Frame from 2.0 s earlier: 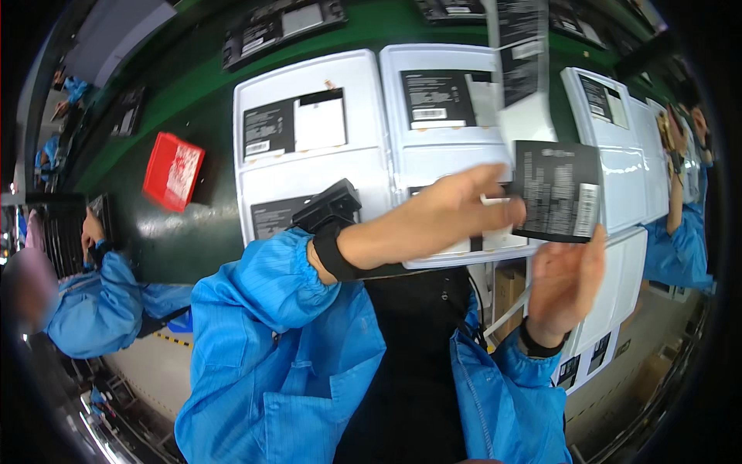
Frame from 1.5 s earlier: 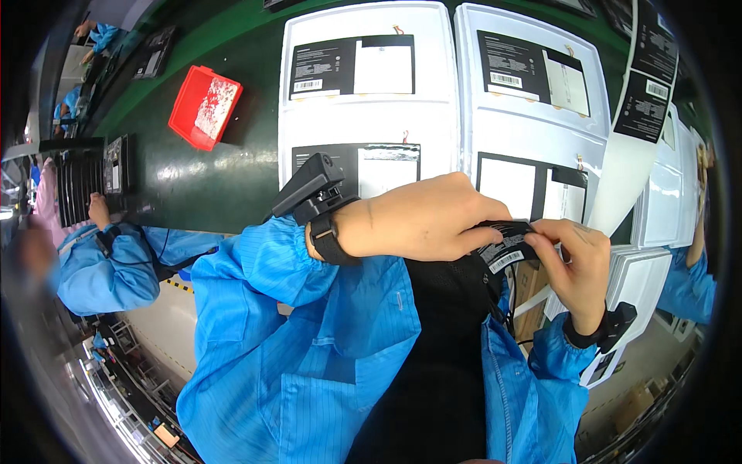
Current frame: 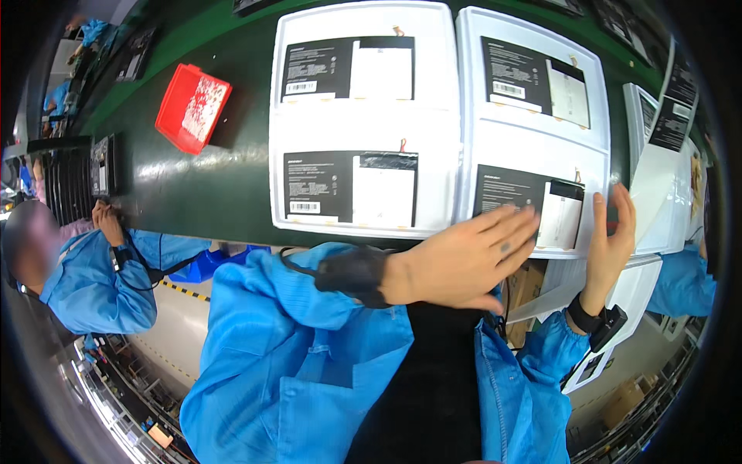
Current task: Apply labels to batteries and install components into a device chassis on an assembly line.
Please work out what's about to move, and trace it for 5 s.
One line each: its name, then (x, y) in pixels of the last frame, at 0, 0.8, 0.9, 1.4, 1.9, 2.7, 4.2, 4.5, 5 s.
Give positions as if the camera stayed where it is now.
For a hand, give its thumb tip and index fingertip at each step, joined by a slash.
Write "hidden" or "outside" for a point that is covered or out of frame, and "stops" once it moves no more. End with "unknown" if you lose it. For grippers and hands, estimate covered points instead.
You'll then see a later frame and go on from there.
black barcode label: (508, 195) (413, 192) (352, 190) (319, 190) (314, 192) (305, 260) (653, 283) (654, 211) (641, 219)
white plastic tray with two labeled batteries: (533, 137) (481, 106) (414, 115) (368, 118) (360, 113) (325, 163) (680, 243) (672, 176) (668, 182)
stack of white trays with labeled batteries: (365, 122) (365, 122) (365, 122) hidden hidden (339, 172) (659, 236) (647, 170) (642, 184)
left hand: (500, 298)/(527, 235) (374, 137)/(360, 101) (318, 139)/(306, 99) (283, 149)/(274, 121) (384, 14)/outside (255, 59)/(251, 75) (369, 60)/(380, 66) (368, 59)/(381, 63) (368, 66)/(380, 71)
right hand: (605, 198)/(615, 189) (586, 194)/(599, 163) (534, 187)/(546, 154) (463, 184)/(462, 163) (378, 317)/(372, 303) (385, 293)/(380, 249) (666, 307)/(668, 290) (673, 233)/(672, 222) (671, 261)/(673, 262)

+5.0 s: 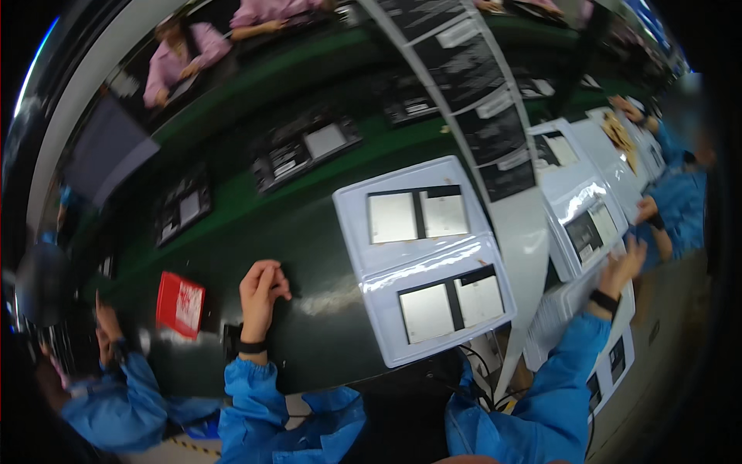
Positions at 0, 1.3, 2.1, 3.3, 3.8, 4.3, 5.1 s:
white plastic tray with two unlabeled batteries: (425, 260) (425, 260) (425, 260) (425, 260) (425, 260) (425, 260) (446, 250)
open tablet chassis with battery: (307, 148) (181, 205) (241, 133) (371, 73) (383, 84) (346, 96) (279, 312)
open tablet chassis with battery: (415, 102) (415, 102) (415, 102) (376, 95) (383, 105) (352, 119) (289, 320)
open tablet chassis with battery: hidden (396, 102) (396, 102) (396, 102) (395, 113) (355, 131) (288, 330)
black tweezers: hidden hidden hidden (508, 204) (503, 203) (517, 229) (398, 321)
left hand: (271, 263)/(282, 262) (166, 222)/(157, 236) (191, 144)/(203, 148) (314, 75)/(322, 84) (345, 86)/(346, 103) (290, 98)/(303, 102) (218, 349)/(235, 336)
right hand: (633, 241)/(638, 237) (512, 217)/(511, 205) (523, 206)/(523, 196) (514, 214)/(512, 206) (509, 214)/(507, 206) (502, 230)/(498, 230) (412, 319)/(406, 309)

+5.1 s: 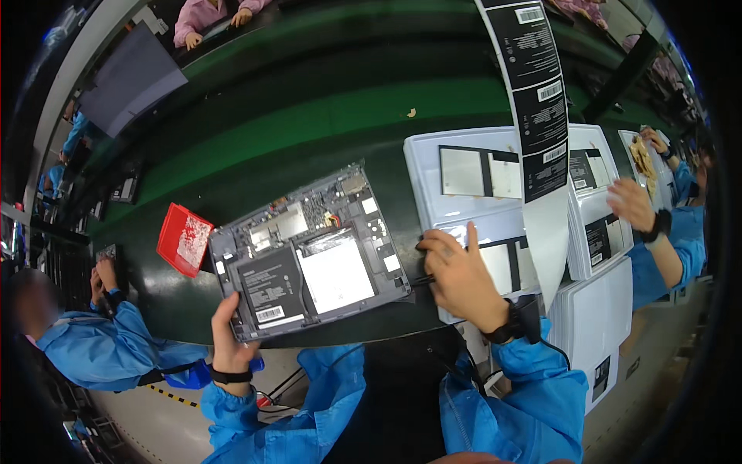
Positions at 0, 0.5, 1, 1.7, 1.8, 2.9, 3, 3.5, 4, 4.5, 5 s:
white plastic tray with two unlabeled batteries: (475, 218) (513, 204) stops
open tablet chassis with battery: (307, 258) (356, 280) (365, 293) (375, 307) stops
open tablet chassis with battery: (313, 269) (365, 286) (381, 299) hidden hidden hidden hidden hidden hidden hidden hidden
open tablet chassis with battery: (317, 277) (356, 292) (354, 302) hidden hidden hidden hidden hidden hidden hidden hidden
black tweezers: (424, 280) (484, 269) (540, 300) (444, 251) (444, 250) (440, 263) (437, 266) (431, 272) (432, 271) (431, 274) (442, 269)
left hand: (231, 295)/(250, 283) (293, 312)/(291, 302) (286, 243)/(313, 252) (374, 269)/(371, 255) (372, 270)/(370, 256) (369, 275)/(369, 257) (369, 274)/(369, 256) (372, 276)/(372, 258) (371, 274)/(370, 260) (369, 274)/(370, 259) (224, 237)/(219, 246)
right hand: (437, 280)/(433, 268) (497, 263)/(497, 259) (555, 295)/(532, 292) (425, 259)/(426, 242) (424, 259)/(426, 242) (414, 271)/(422, 258) (412, 272)/(421, 259) (407, 272)/(410, 262) (408, 272)/(411, 261) (405, 277)/(408, 266) (423, 271)/(426, 262)

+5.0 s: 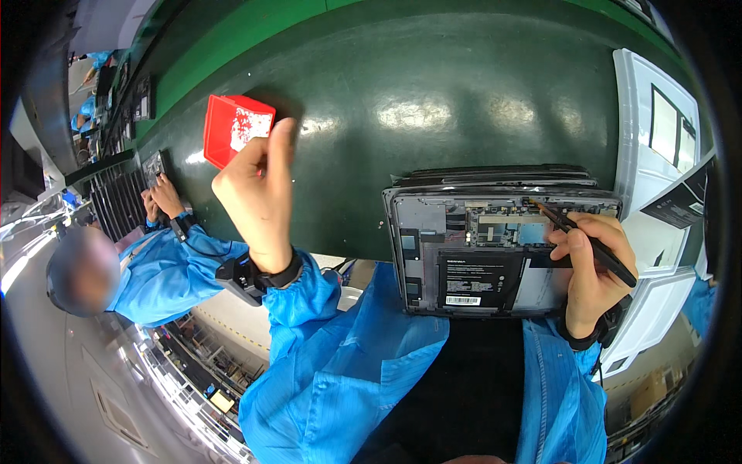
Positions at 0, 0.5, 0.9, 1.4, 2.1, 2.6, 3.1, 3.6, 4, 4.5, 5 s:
open tablet chassis with battery: (499, 249) (499, 249) (499, 249) (499, 249) (499, 249) (499, 249) (499, 249) (499, 249) (499, 249) (498, 248) (393, 3)
black tweezers: (591, 245) (591, 238) (593, 235) (589, 232) (580, 236) (574, 242) (573, 239) (576, 238) (588, 240) (630, 254) (660, 253)
left hand: (288, 134)/(283, 146) (505, 217)/(518, 193) (512, 218)/(518, 200) (508, 198)/(509, 184) (490, 232)/(514, 204) (490, 232)/(509, 206) (491, 232)/(511, 204) (492, 234)/(511, 205) (447, 218)/(456, 195) (407, 253)/(388, 216) (270, 16)/outside
right hand: (570, 234)/(577, 223) (570, 225)/(574, 213) (571, 219)/(573, 208) (566, 215)/(568, 203) (554, 223)/(563, 212) (544, 232)/(557, 219) (545, 226)/(556, 214) (550, 221)/(560, 209) (564, 220)/(569, 204) (624, 259)/(627, 236) (658, 259)/(669, 225)

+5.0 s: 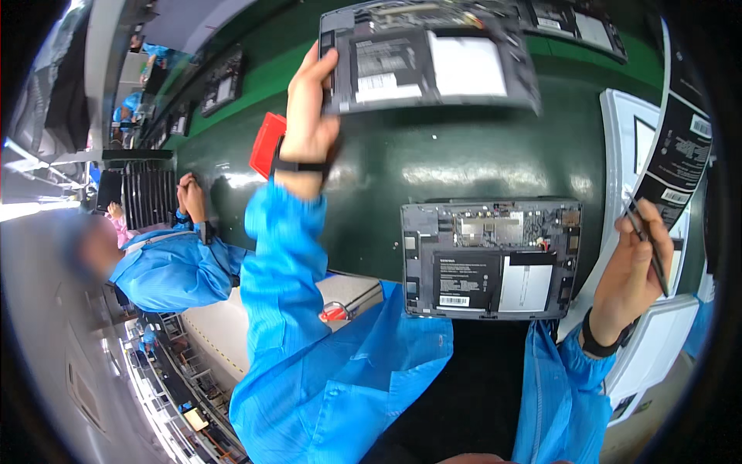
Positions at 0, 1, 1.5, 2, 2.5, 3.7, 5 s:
open tablet chassis with battery: (427, 58) (359, 40) stops
black tweezers: (647, 246) (557, 236) (572, 236) (547, 232) (547, 233) (549, 231) (561, 235)
left hand: (336, 54)/(339, 35) (502, 218)/(506, 203) (490, 226)/(505, 210) (490, 217)/(496, 201) (489, 216)/(496, 202) (489, 217)/(494, 204) (322, 152)/(318, 147)
right hand: (645, 251)/(651, 219) (537, 229)/(543, 214) (543, 226)/(548, 213) (524, 224)/(531, 213) (523, 224)/(530, 212) (523, 223)/(530, 211) (540, 231)/(546, 220)

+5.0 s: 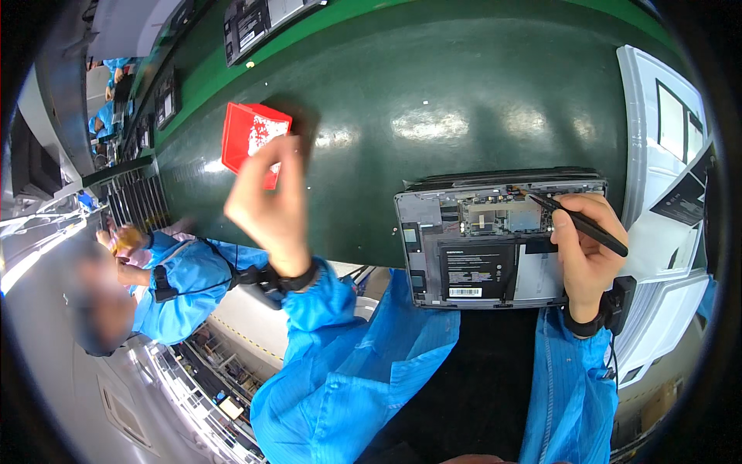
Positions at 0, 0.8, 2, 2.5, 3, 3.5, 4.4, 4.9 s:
open tablet chassis with battery: (499, 244) (499, 244) (499, 244) (499, 244) (499, 244) (502, 241) outside outside
black tweezers: (581, 223) (576, 218) (573, 218) (562, 222) (572, 218) (626, 246) (605, 201) (598, 203)
left hand: (292, 148)/(286, 142) (500, 201)/(502, 184) (490, 216)/(514, 190) (481, 224)/(505, 195) (481, 221)/(504, 194) (398, 234)/(392, 212) outside outside
right hand: (557, 216)/(564, 204) (550, 209)/(555, 196) (548, 207)/(553, 195) (536, 215)/(542, 196) (545, 207)/(551, 193) (604, 243)/(611, 226) (583, 198)/(589, 185) (576, 200)/(584, 186)

